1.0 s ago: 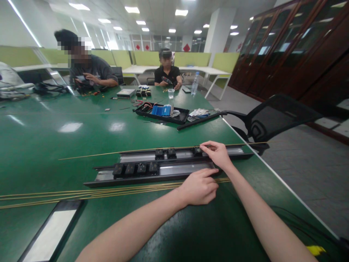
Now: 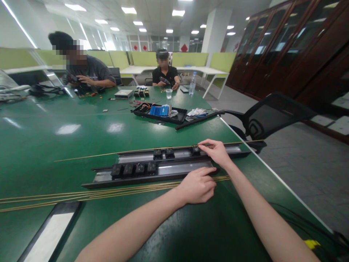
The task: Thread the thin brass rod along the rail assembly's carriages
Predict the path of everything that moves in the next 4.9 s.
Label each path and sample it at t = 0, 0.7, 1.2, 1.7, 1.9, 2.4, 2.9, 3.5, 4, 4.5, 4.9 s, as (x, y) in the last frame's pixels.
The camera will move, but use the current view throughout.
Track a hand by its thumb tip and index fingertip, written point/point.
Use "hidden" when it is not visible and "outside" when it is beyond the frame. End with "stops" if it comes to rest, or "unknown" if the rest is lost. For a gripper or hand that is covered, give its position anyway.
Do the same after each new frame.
right hand: (198, 146)/(199, 146) (198, 145)/(201, 145) (200, 145)/(201, 146) (201, 145)/(202, 145) (201, 145)/(202, 145) (203, 145)/(203, 145) (205, 145)/(205, 144) (207, 144)/(208, 145) (209, 145)/(209, 144) (210, 145)/(211, 145) (213, 144)/(213, 145)

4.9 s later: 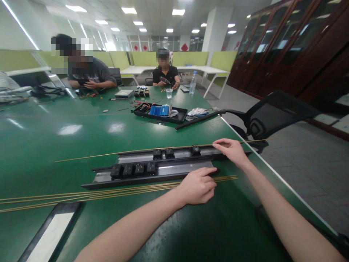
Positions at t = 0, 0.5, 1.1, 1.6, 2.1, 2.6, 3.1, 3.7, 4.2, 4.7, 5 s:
right hand: (213, 144)/(213, 144) (216, 144)/(216, 144) (219, 143)/(220, 143) (225, 143)/(225, 143) (227, 143)/(229, 142) (231, 142)/(232, 142) (234, 143)/(235, 142) (235, 142)/(236, 141) (238, 142)/(239, 141) stops

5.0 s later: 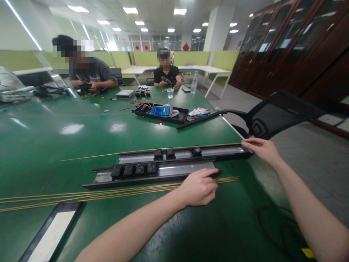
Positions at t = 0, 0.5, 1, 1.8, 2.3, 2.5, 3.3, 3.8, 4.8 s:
right hand: (241, 143)/(242, 142) (236, 141)/(237, 140) (202, 146)/(201, 144) (200, 147)/(199, 146) (200, 147)/(199, 146) (200, 146)/(200, 146) (200, 146)/(201, 146) (203, 146)/(204, 146) (208, 145)/(209, 146)

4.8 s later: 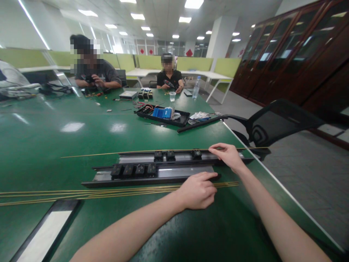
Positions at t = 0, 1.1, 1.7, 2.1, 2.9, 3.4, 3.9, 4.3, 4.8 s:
right hand: (208, 149)/(209, 149) (214, 149)/(215, 148) (218, 148)/(218, 149) (220, 148)/(220, 149) (222, 148)/(222, 149) (223, 148)/(224, 149) (224, 148)/(225, 149) (226, 148)/(227, 149) (230, 148)/(232, 148)

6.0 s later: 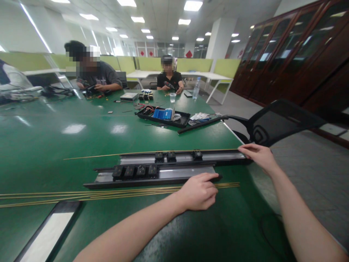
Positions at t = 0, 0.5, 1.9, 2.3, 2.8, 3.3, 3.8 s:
right hand: (238, 149)/(240, 148) (240, 149)/(241, 148) (239, 148)/(241, 149) (239, 149)/(241, 148) (242, 149)/(244, 148) (247, 149)/(249, 147) (248, 146)/(250, 145)

